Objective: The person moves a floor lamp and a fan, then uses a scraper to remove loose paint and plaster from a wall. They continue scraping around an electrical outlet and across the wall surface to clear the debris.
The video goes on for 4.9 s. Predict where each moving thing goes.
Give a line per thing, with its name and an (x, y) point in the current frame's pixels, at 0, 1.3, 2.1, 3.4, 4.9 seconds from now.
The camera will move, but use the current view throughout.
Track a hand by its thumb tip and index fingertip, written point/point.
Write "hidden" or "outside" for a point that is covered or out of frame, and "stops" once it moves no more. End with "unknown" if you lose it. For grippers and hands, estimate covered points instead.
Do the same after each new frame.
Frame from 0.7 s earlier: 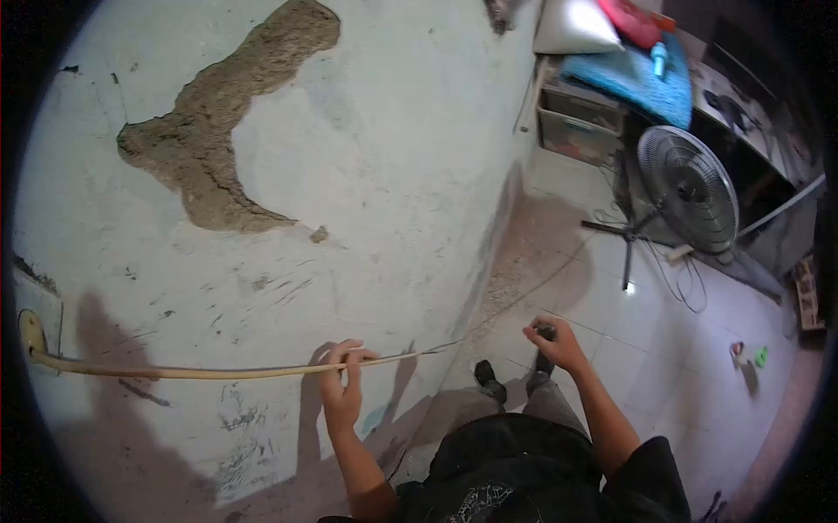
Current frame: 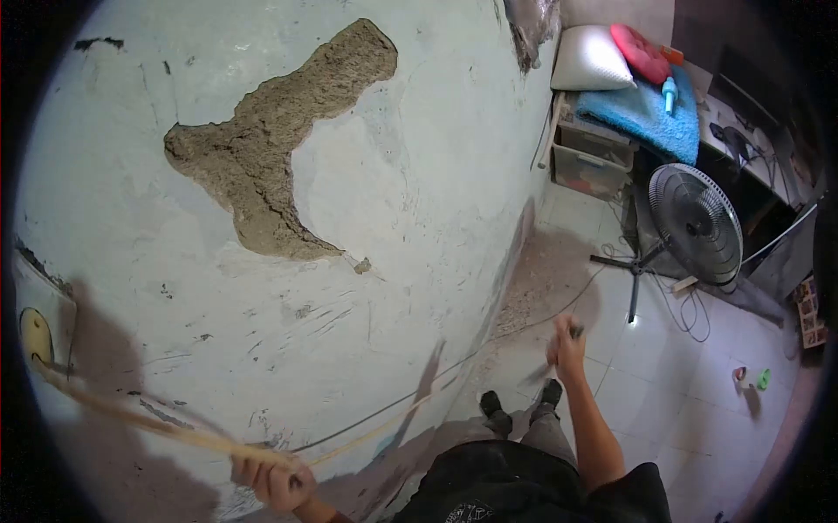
yellow power cord: (268, 459) (294, 466) (385, 372) stops
metal scraper with black handle: (574, 335) (515, 354) (533, 414) (421, 400) (428, 399)
left hand: (293, 452)/(291, 455) (218, 513)/(252, 493) (445, 451)/(444, 446) (423, 383)/(412, 387) (427, 381)/(422, 375)
right hand: (558, 326)/(559, 329) (504, 349)/(498, 338) (526, 401)/(534, 411) (429, 432)/(432, 409) (433, 424)/(433, 405)

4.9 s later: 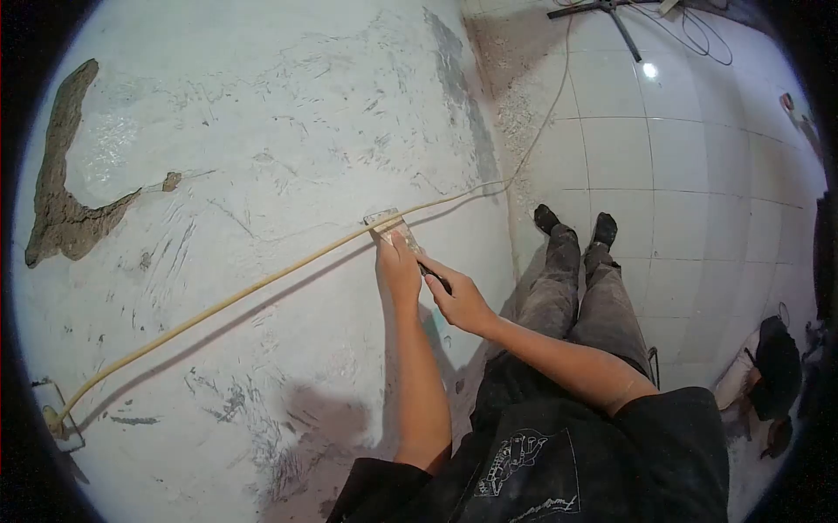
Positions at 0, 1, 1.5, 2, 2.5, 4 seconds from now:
metal scraper with black handle: (411, 252) (415, 244) (397, 228) (433, 269) (412, 252) (411, 240)
left hand: (394, 233)/(395, 229) (398, 225)/(411, 231) (385, 210)/(394, 222) (408, 249)/(423, 248) (389, 231)/(400, 231) (392, 216)/(404, 219)
right hand: (429, 280)/(419, 256) (433, 267)/(425, 244) (413, 255)/(406, 234) (456, 298)/(444, 269) (432, 282)/(422, 257) (429, 263)/(420, 240)

